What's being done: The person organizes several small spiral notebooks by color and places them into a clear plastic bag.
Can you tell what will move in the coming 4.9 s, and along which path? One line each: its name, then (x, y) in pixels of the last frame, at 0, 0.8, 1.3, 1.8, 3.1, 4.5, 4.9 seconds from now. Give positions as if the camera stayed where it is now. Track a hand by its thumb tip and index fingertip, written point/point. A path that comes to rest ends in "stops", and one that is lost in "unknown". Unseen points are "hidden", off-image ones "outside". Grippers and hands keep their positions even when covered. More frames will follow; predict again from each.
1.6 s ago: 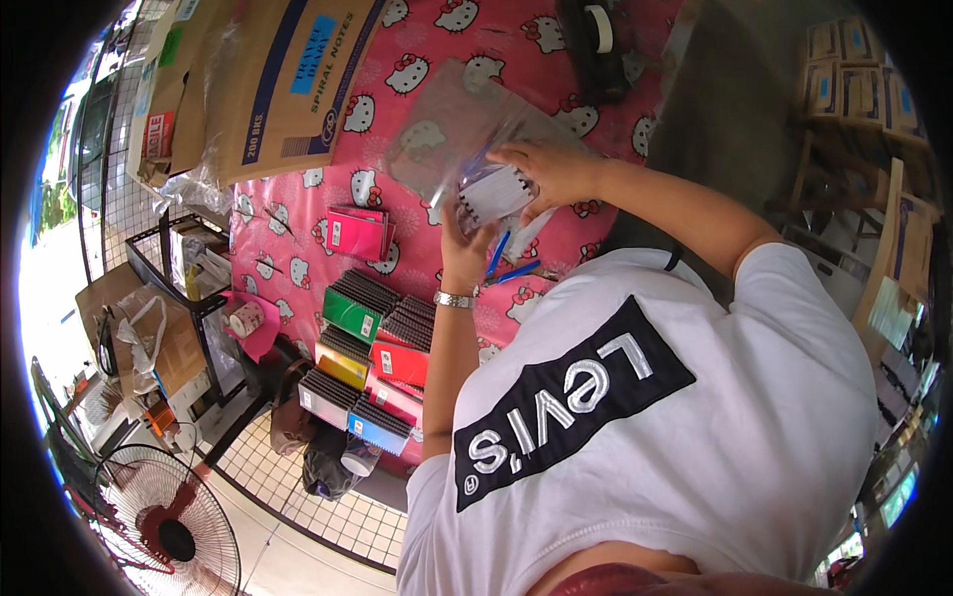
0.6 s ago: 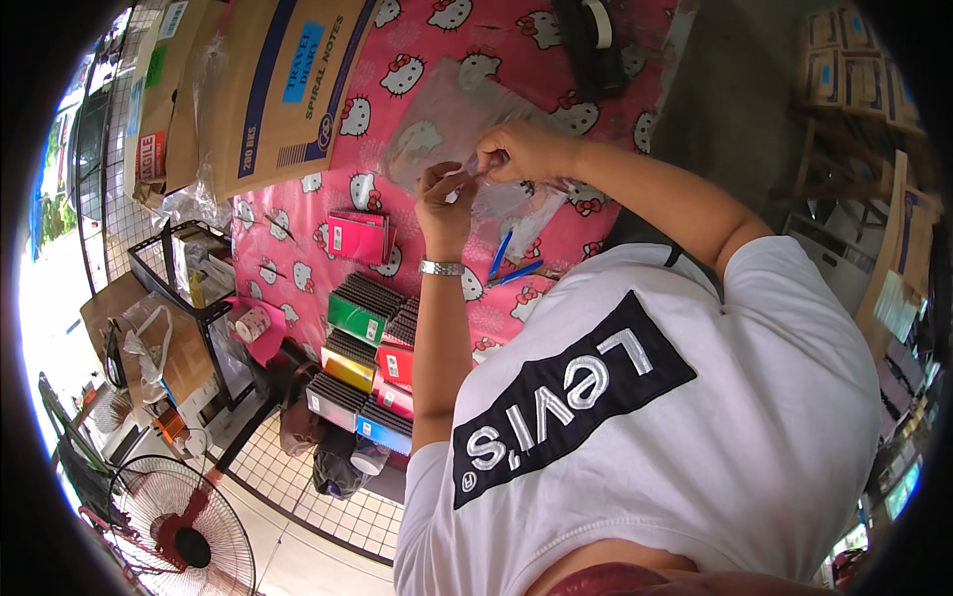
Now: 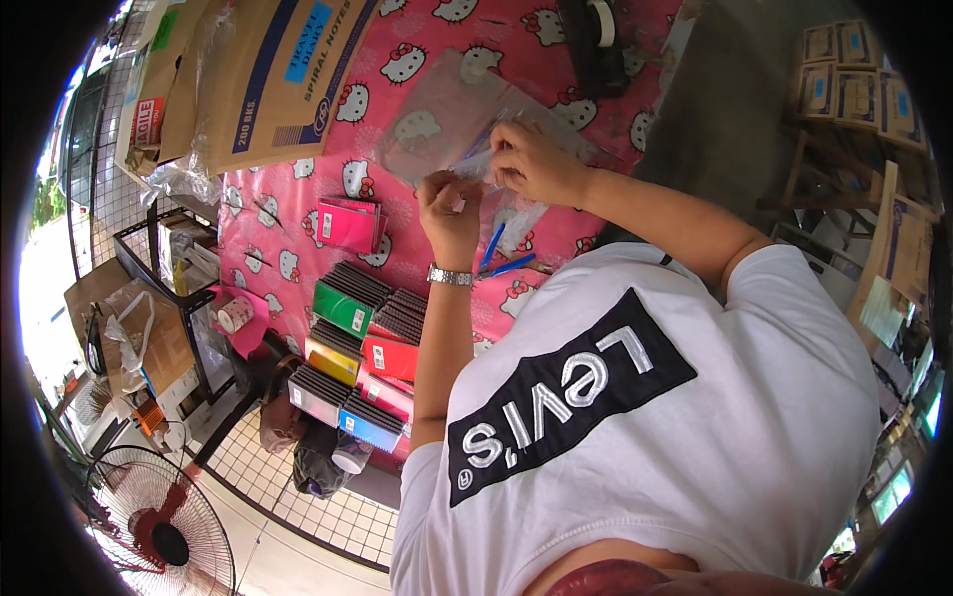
plastic-wrapped notebook bundle: (485, 170) (492, 160) (495, 147) (487, 52) outside stops
purple spiral notebook: (314, 401) (314, 401) (314, 401) (314, 401) (324, 387) (392, 392) (396, 364)
yellow spiral notebook: (332, 361) (332, 361) (332, 361) (332, 361) (331, 363) (312, 387) (313, 426)
left hand: (482, 192)/(472, 181) (472, 179)/(462, 158) (471, 177)/(469, 157) (430, 124)/(432, 104) (329, 406)/(319, 405) (379, 418)/(373, 398) (371, 401)/(363, 381)
right hand: (498, 185)/(499, 173) (608, 112)/(607, 113) (485, 160)/(491, 132) (495, 36)/(519, 3) (323, 346)/(314, 321) (309, 381)/(290, 366) (313, 417)/(288, 412)

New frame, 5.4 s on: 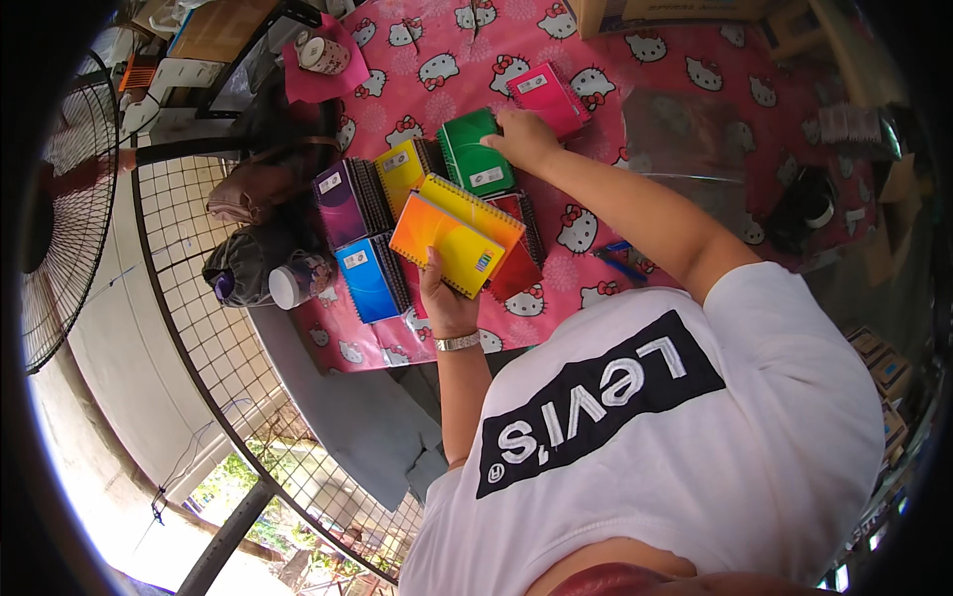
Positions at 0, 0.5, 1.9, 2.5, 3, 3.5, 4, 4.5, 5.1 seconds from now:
yellow spiral notebook: (454, 238) (408, 244) (472, 349) hidden hidden hidden hidden hidden hidden
green spiral notebook: (476, 152) (455, 233) (511, 310) (499, 310) (492, 310) hidden hidden hidden hidden
pink spiral notebook: (545, 100) (544, 102) (487, 348) hidden hidden hidden hidden hidden hidden
red spiral notebook: (515, 261) (515, 261) (534, 368) (516, 357) (525, 350) hidden hidden hidden hidden
pink spiral notebook: hidden hidden (430, 285) (463, 360) (486, 359) (584, 236) hidden hidden hidden
blue spiral notebook: (366, 280) (366, 280) (366, 280) (366, 280) (395, 293) (619, 279) (656, 222) (659, 213) (656, 214)
left hand: (429, 249)/(435, 229) (436, 242)/(439, 224) (490, 369)/(497, 335) (435, 383)/(452, 339) (469, 370)/(475, 341) (601, 269)/(577, 234) (655, 225)/(640, 165) (649, 217)/(644, 160) (648, 219)/(643, 173)
right hand: (483, 140)/(500, 122) (533, 94)/(557, 64) (438, 285)/(420, 260) (413, 344)/(398, 314) (407, 301)/(405, 252) (625, 286)/(623, 207) (654, 224)/(672, 173) (655, 216)/(680, 169) (665, 220)/(681, 167)

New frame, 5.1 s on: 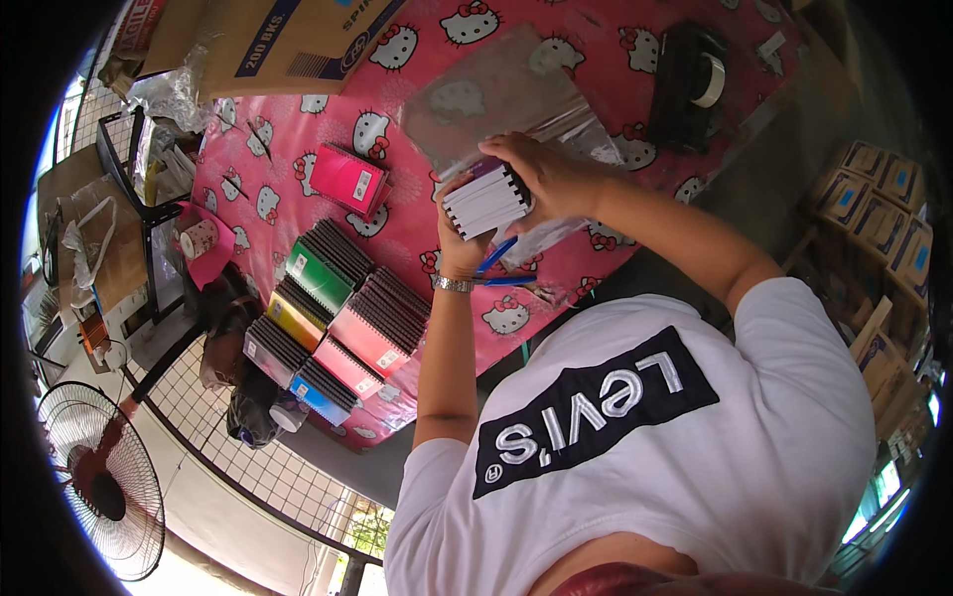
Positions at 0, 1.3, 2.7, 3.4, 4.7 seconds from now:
blue spiral notebook: (493, 221) (511, 132) (512, 144) (519, 143) (508, 126)
clear plastic bag: (499, 107) (512, 141) (492, 112) (486, 116) (517, 124)
left hand: (502, 219)/(467, 179) (484, 223)/(457, 200) (563, 199)/(540, 154) (498, 160)/(489, 130) (518, 151)/(506, 133)
right hand: (510, 217)/(486, 158) (533, 224)/(534, 215) (474, 78)/(477, 69) (502, 104)/(490, 97) (692, 124)/(693, 129)

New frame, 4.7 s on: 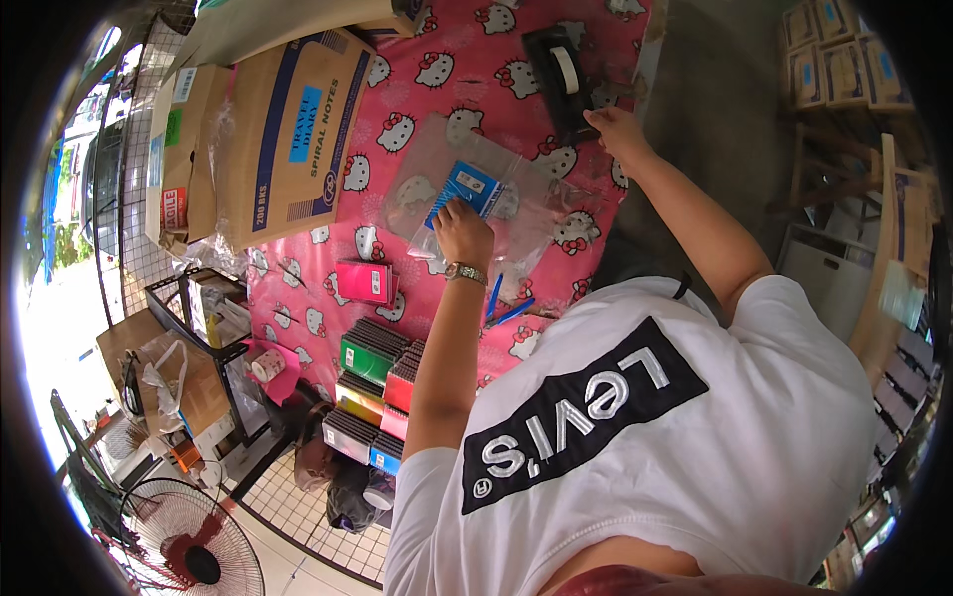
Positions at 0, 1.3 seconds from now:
left hand: (473, 211)/(459, 202) (503, 232)/(473, 211)
right hand: (586, 110)/(593, 113) (459, 187)/(442, 167)

